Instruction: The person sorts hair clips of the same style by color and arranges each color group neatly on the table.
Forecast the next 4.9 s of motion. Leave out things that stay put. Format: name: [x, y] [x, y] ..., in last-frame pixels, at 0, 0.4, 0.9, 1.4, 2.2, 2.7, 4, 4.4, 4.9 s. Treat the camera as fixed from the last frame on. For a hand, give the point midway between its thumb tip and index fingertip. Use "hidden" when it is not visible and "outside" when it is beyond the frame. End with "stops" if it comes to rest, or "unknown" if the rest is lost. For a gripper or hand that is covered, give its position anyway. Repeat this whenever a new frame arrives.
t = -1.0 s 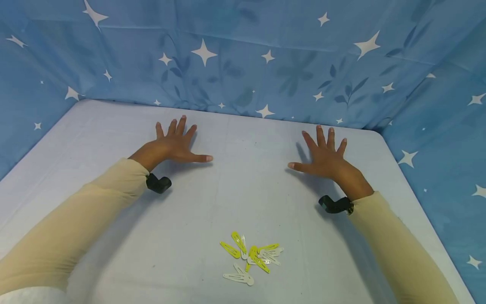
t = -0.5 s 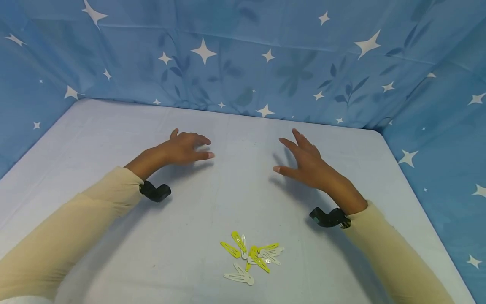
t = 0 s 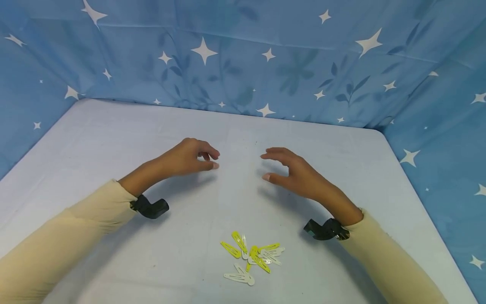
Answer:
yellow snap hair clip: [232, 250] [232, 250] [232, 250] [232, 250] [233, 250] [234, 250] [235, 240] [235, 223] [230, 197]
yellow snap hair clip: [238, 241] [238, 241] [238, 241] [238, 241] [242, 230] [243, 227] [245, 223] [246, 216] [252, 195]
left hand: [221, 163] [226, 181] [231, 207] [231, 235] [241, 251] [237, 252] [239, 242] [242, 221] [236, 194]
right hand: [267, 168] [258, 187] [247, 213] [237, 234] [243, 228] [243, 223] [245, 220] [246, 211] [255, 193]

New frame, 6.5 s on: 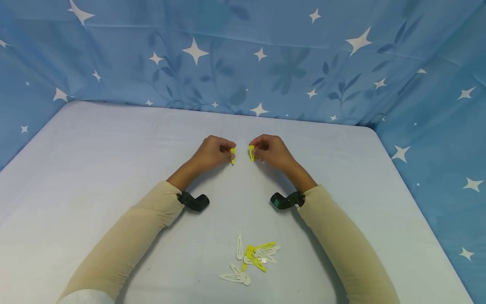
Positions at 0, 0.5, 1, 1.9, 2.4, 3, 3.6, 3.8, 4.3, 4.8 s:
right hand: [256, 148] [254, 149] [253, 149] [253, 149] [254, 148] [256, 149] [258, 161] [256, 169] [253, 194] [250, 217]

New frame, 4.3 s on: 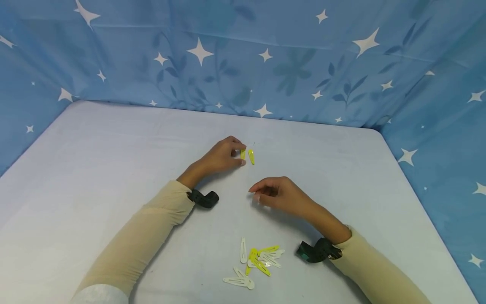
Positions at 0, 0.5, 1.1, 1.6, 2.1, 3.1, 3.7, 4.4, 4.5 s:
yellow snap hair clip: [260, 265] [260, 265] [260, 265] [260, 265] [261, 267] [252, 246] [254, 240] [256, 225] [258, 220]
right hand: [257, 196] [254, 219] [256, 239] [255, 251] [257, 258] [254, 248] [253, 235] [258, 220] [260, 215]

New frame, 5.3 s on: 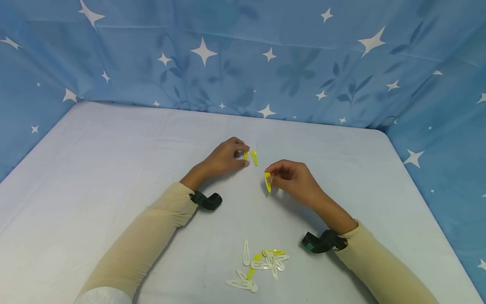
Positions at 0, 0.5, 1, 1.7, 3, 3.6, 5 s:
yellow snap hair clip: [268, 182] [270, 172] [269, 164] [264, 157] stops
right hand: [271, 178] [274, 168] [273, 159] [268, 152] [267, 153] [269, 152] [271, 153]

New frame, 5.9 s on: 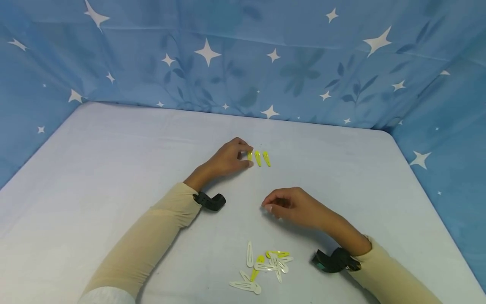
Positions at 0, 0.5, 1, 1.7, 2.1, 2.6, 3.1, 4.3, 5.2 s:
yellow snap hair clip: [279, 254] [279, 254] [279, 254] [273, 251] [272, 248] [272, 238] [273, 226] [285, 193] [286, 170]
right hand: [269, 208] [275, 231] [272, 247] [271, 256] [272, 251] [273, 240] [276, 226] [287, 188] [290, 165]

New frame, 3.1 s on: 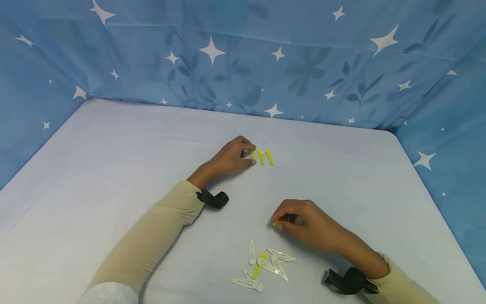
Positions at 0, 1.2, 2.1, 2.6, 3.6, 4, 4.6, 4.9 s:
yellow snap hair clip: [276, 225] [289, 192] [289, 169] [285, 163] [280, 158] stops
right hand: [279, 225] [290, 187] [294, 164] [290, 158] [283, 152] stops

